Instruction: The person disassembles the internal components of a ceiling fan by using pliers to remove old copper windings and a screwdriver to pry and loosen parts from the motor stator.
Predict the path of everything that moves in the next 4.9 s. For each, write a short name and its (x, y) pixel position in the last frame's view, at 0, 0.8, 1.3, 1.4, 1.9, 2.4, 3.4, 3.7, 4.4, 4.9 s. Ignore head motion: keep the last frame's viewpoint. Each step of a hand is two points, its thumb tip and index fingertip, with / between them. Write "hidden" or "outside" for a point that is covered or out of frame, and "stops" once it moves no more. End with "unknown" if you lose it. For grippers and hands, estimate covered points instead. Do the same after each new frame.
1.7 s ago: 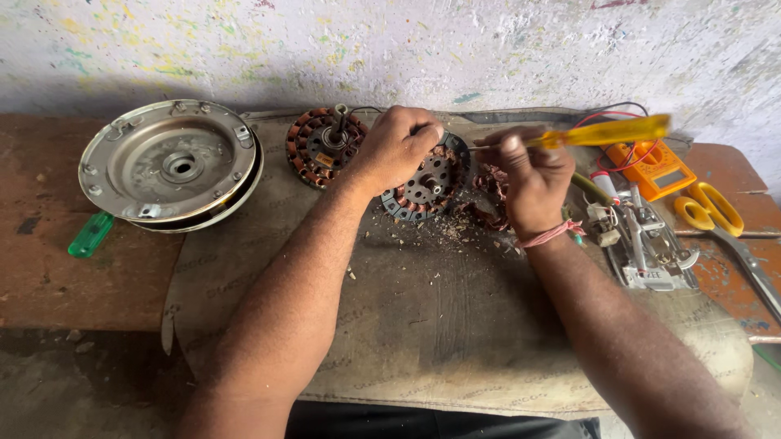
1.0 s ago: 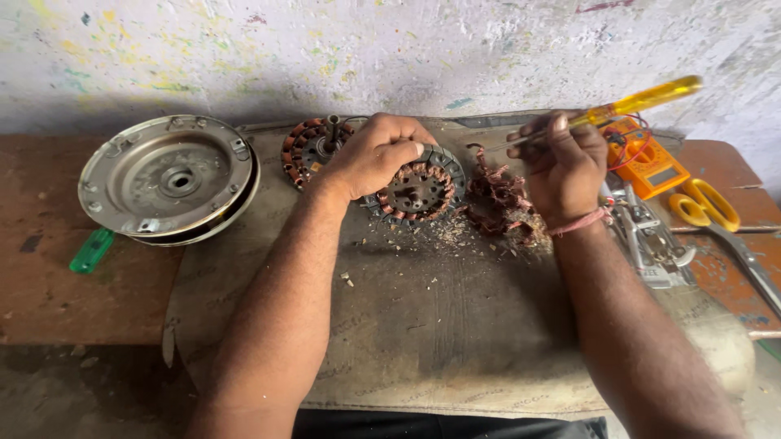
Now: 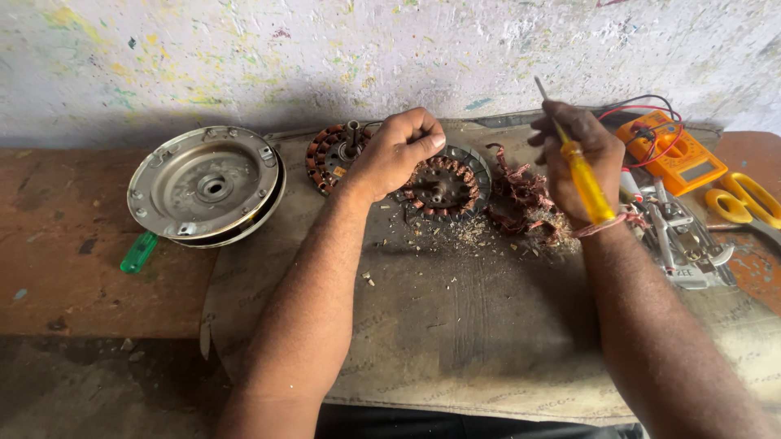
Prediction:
yellow-handled screwdriver: (572, 154) (586, 153) (596, 153) (594, 123) (608, 199) (597, 115) (559, 100) (582, 180) (594, 158) (587, 149)
right hand: (548, 139)/(546, 103) (517, 163)/(505, 136) (501, 156)/(494, 151) (494, 153)/(493, 142) (485, 157)/(473, 157) (491, 147)/(493, 146) (488, 153)/(488, 136) (489, 148)/(481, 156) (479, 134)/(483, 146) (485, 150)/(485, 151)

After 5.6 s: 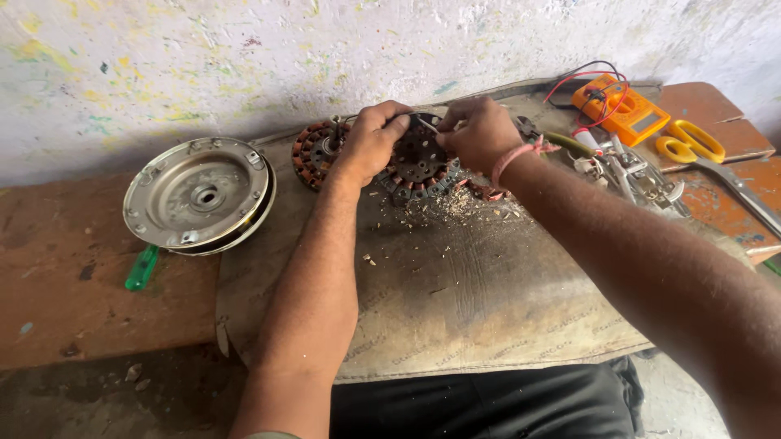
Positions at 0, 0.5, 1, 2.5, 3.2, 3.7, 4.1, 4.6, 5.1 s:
yellow-handled screwdriver: (523, 89) (508, 71) (502, 77) (441, 134) (547, 133) (469, 204) (429, 130) (464, 82) (514, 130)
right hand: (440, 135)/(439, 132) (439, 121)/(446, 116) (440, 126)/(446, 112) (453, 135)/(445, 134) (454, 122)/(447, 131) (439, 145)/(437, 142) (447, 142)/(440, 136) (427, 146)/(437, 137) (461, 145)/(464, 140)

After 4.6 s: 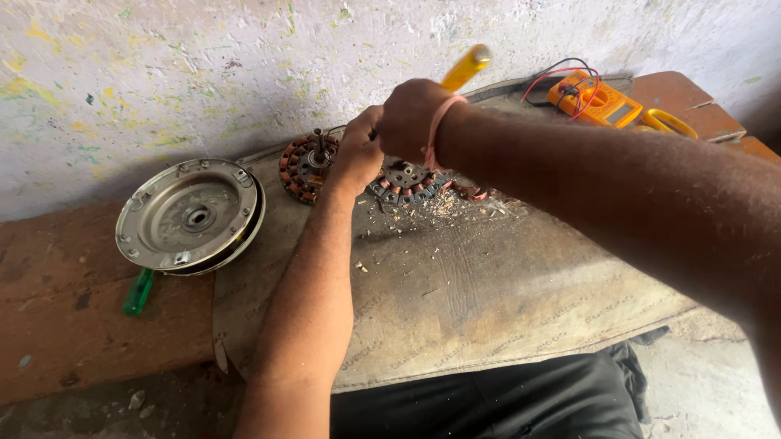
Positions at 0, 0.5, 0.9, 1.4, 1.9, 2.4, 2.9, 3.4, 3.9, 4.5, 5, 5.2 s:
yellow-handled screwdriver: (447, 85) (498, 128) (536, 159) (543, 173) (547, 173) (543, 172) (548, 161) (510, 104) (506, 79) (504, 83) (521, 117) (517, 108)
left hand: (402, 124)/(398, 117) (403, 133)/(411, 121) (398, 145)/(412, 119) (402, 134)/(411, 118) (403, 135)/(414, 116) (381, 136)/(396, 127) (406, 132)/(411, 123) (401, 123)/(411, 125) (396, 123)/(410, 125) (397, 126)/(398, 125) stops
right hand: (415, 149)/(424, 139) (448, 146)/(451, 140) (498, 121)/(498, 118) (482, 142)/(486, 137) (486, 141)/(488, 137) (493, 140)/(493, 130) (485, 136)/(469, 120) (439, 128)/(434, 124) (435, 113)/(447, 116) (431, 120)/(438, 122) (430, 120)/(432, 126) (422, 124)/(417, 129)

